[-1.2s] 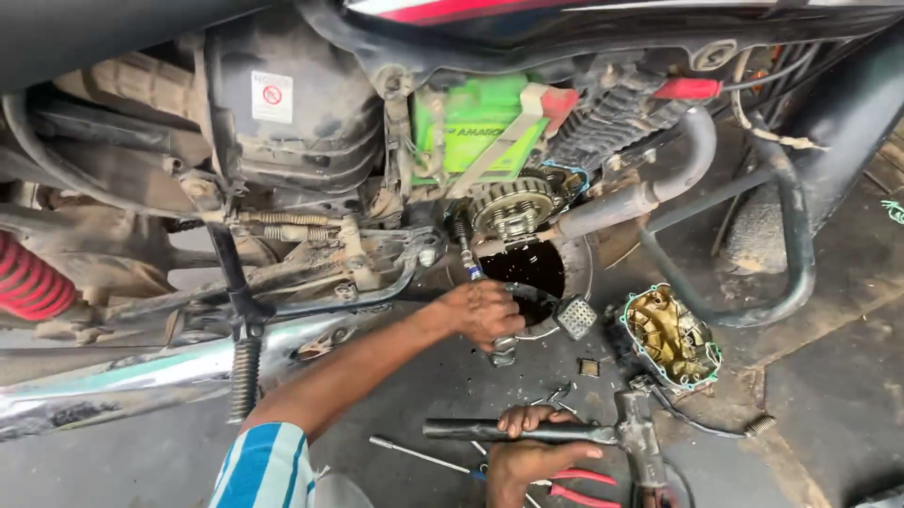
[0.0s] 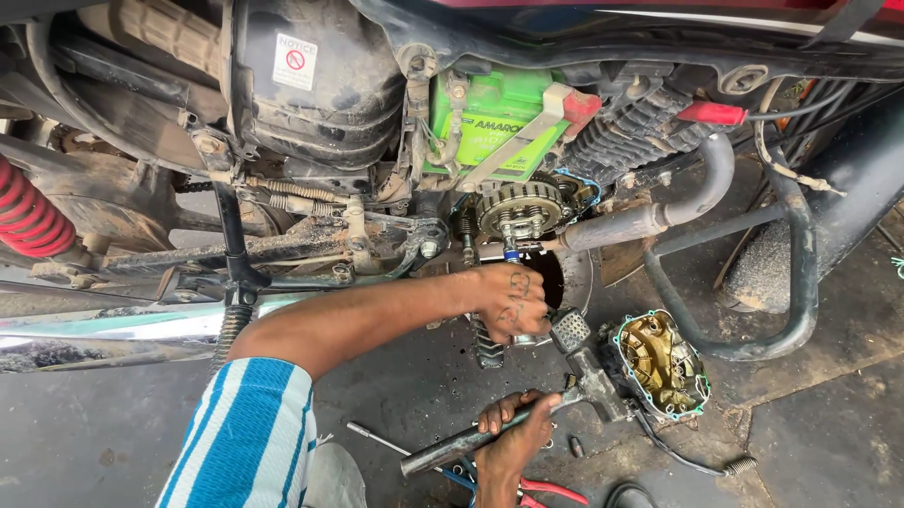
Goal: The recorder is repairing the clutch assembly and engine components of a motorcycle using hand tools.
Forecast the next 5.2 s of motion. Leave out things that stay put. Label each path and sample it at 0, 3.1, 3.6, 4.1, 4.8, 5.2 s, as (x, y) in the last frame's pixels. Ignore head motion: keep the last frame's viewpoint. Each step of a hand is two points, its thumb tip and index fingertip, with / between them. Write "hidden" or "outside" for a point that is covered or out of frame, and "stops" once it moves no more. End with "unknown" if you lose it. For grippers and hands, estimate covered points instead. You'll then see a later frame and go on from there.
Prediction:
steel impact driver: (518, 296) (532, 317) (521, 310) (523, 317) (513, 313) (508, 312)
chrome socket with blue band: (511, 253) hidden hidden (486, 281) (487, 279) (472, 281)
left hand: (506, 339)/(539, 322) (539, 338)/(554, 316) (533, 326)/(542, 307) (531, 344)/(544, 325) stops

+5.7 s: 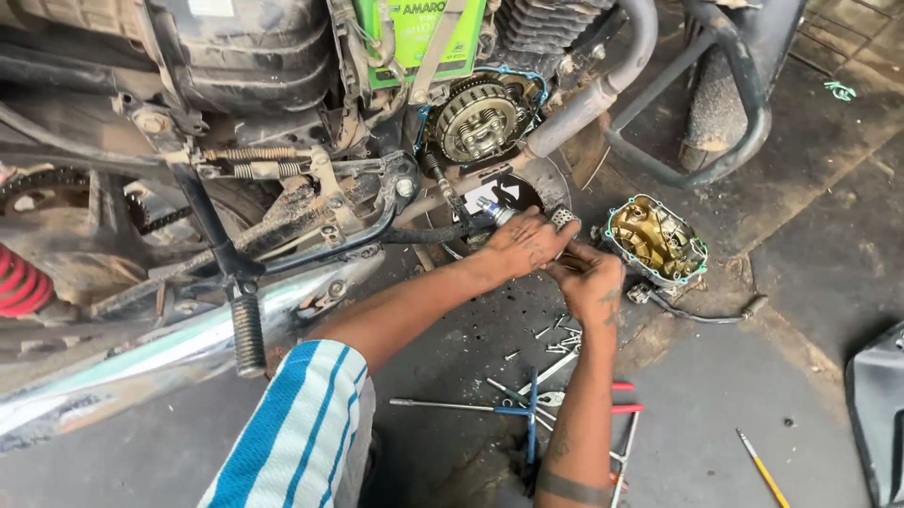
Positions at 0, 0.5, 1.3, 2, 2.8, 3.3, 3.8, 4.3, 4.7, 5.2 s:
sledge hammer with dark handle: hidden hidden outside outside outside outside outside outside outside (517, 398)
steel impact driver: (534, 240) (518, 214) (520, 209) (524, 218) (509, 209) (508, 210) (516, 203) (515, 197) (522, 202) (527, 209)
chrome socket with blue band: (494, 210) (494, 168) (496, 168) (491, 170) (485, 165) (486, 165) (491, 161) (491, 158) (493, 161) (495, 165)
left hand: (546, 252)/(562, 231) (525, 221)/(534, 220) (538, 217)/(545, 214) (515, 242)/(538, 221) (501, 246)/(536, 222) (505, 244)/(525, 223) (510, 238)/(528, 219) (519, 229)/(539, 217) (519, 232)/(535, 213) (524, 238)/(540, 212)
right hand: (542, 266)/(558, 242) (529, 241)/(541, 234) (540, 236)/(542, 239) (561, 219)/(545, 238) (581, 195)/(535, 182) (581, 195)/(537, 181) (649, 307)/(650, 313) outside outside (652, 391)/(625, 381)

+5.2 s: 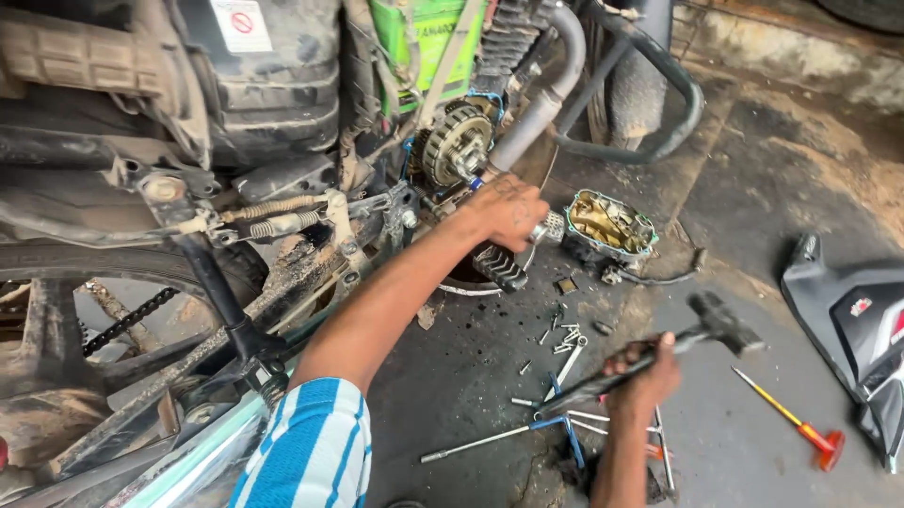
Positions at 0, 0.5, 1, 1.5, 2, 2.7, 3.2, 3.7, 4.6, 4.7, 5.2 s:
sledge hammer with dark handle: (661, 354) (514, 307) (514, 301) (507, 303) (507, 302) (633, 326) (618, 352) (573, 312) (551, 251) stops
steel impact driver: (514, 214) (514, 213) (514, 215) (514, 214) (518, 208) (509, 245) (516, 210) stops
chrome socket with blue band: (473, 182) (474, 179) (474, 183) (474, 182) (477, 174) (475, 208) (475, 177) stops
left hand: (519, 242)/(526, 214) (519, 244)/(523, 217) (519, 242)/(522, 220) (521, 246)/(525, 223) (520, 237)/(522, 220) (523, 260)/(524, 242) (524, 239)/(535, 214) (514, 244)/(523, 224) stops
right hand: (681, 342)/(651, 343) (556, 299)/(514, 302) (561, 295)/(519, 298) (559, 299)/(516, 301) (565, 301)/(519, 304) (672, 356)/(613, 342) (666, 345)/(610, 333) (608, 290)/(564, 301) (549, 219)/(539, 239) (549, 219)/(539, 237) (553, 224)/(545, 244)

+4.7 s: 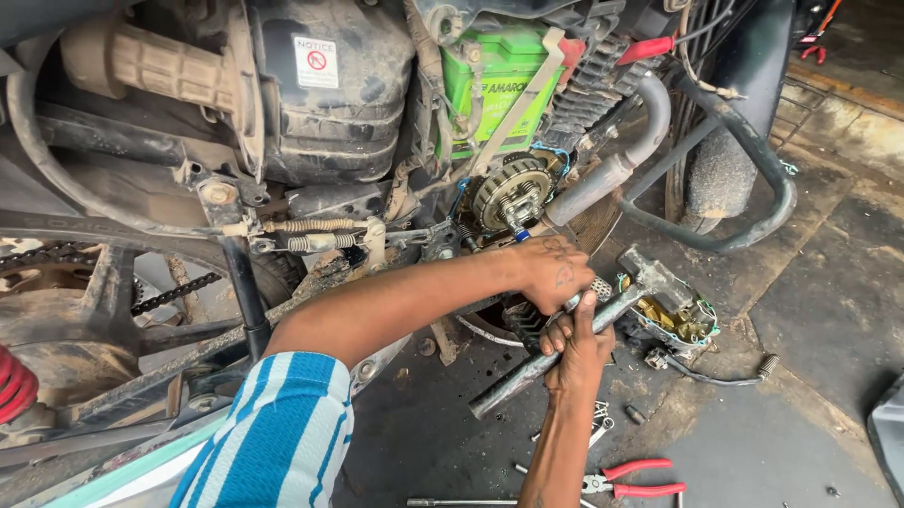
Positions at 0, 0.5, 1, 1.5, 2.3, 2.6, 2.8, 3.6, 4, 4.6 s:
sledge hammer with dark handle: (582, 334) (579, 338) (538, 385) (540, 381) (535, 389) (537, 398) (533, 393) (655, 457) (678, 485) (649, 456)
steel impact driver: (554, 277) (555, 276) (556, 273) (556, 272) (551, 273) (555, 279) (554, 272) (534, 288) (560, 271) (550, 276)
chrome socket with blue band: (520, 233) (523, 234) (521, 230) (523, 231) (517, 233) (522, 239) (522, 231) (502, 249) (529, 229) (521, 232)
left hand: (553, 309)/(575, 284) (557, 311)/(572, 285) (551, 305)/(562, 284) (556, 310)/(562, 283) (554, 309)/(561, 285) (556, 309)/(559, 282) (554, 303)/(557, 279) (537, 312)/(550, 285) (559, 308)/(562, 288) (553, 307)/(553, 284)
right hand: (592, 292)/(578, 308) (596, 298)/(583, 316) (583, 381)/(537, 371) (588, 374)/(540, 368) (592, 387)/(540, 377) (592, 390)/(540, 376) (591, 385)/(541, 373) (713, 494)/(646, 444) outside/(688, 472) (722, 475)/(654, 439)

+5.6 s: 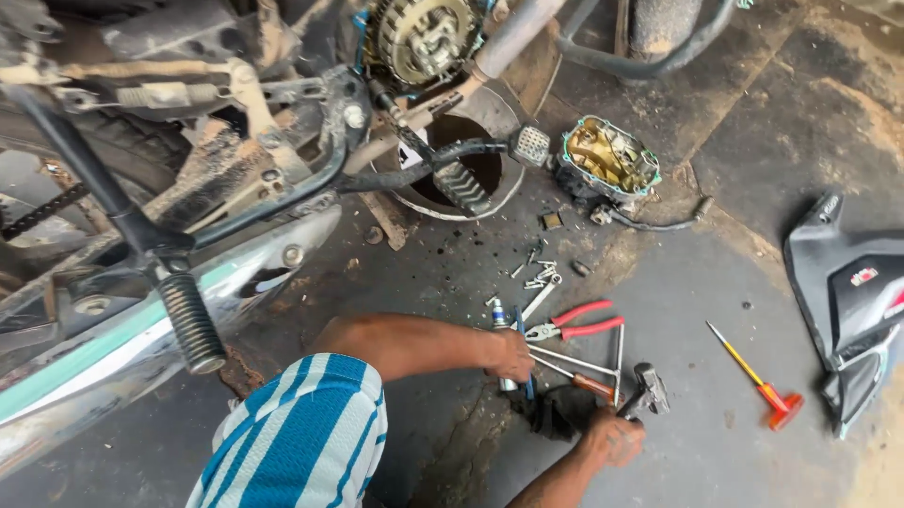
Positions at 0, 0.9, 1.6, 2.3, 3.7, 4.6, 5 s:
sledge hammer with dark handle: (629, 409) (608, 427) (608, 427) (608, 427) (608, 427) (608, 427) hidden
steel impact driver: (504, 356) (526, 382) (533, 369) (539, 348) (558, 402) stops
chrome socket with blue band: (497, 312) (542, 344) (550, 333) (580, 342) hidden hidden hidden
left hand: (498, 371)/(506, 372) (529, 392)/(522, 391) (521, 387)/(513, 382) (548, 364)/(553, 338) (529, 471)/(524, 505) (834, 38)/(724, 81) outside/(856, 50)
right hand: (612, 412)/(621, 426) (589, 336)/(593, 339) (551, 327)/(560, 342) (619, 321)/(597, 315) outside unknown

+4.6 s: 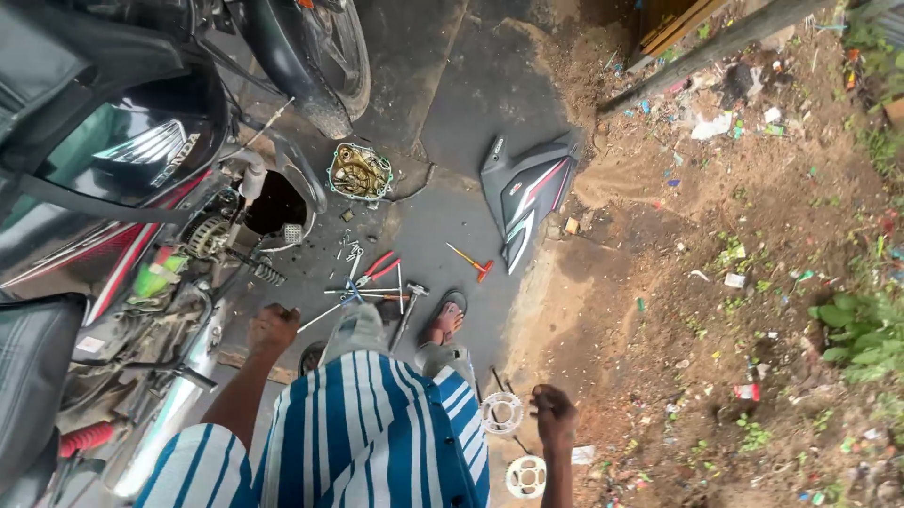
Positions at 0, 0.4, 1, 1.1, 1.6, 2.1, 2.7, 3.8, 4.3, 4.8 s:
left hand: (298, 312)/(287, 318) (357, 232)/(350, 242) outside outside outside outside outside outside outside outside
right hand: (538, 390)/(539, 386) (656, 99)/(655, 97) outside/(624, 7) outside outside outside outside outside outside outside

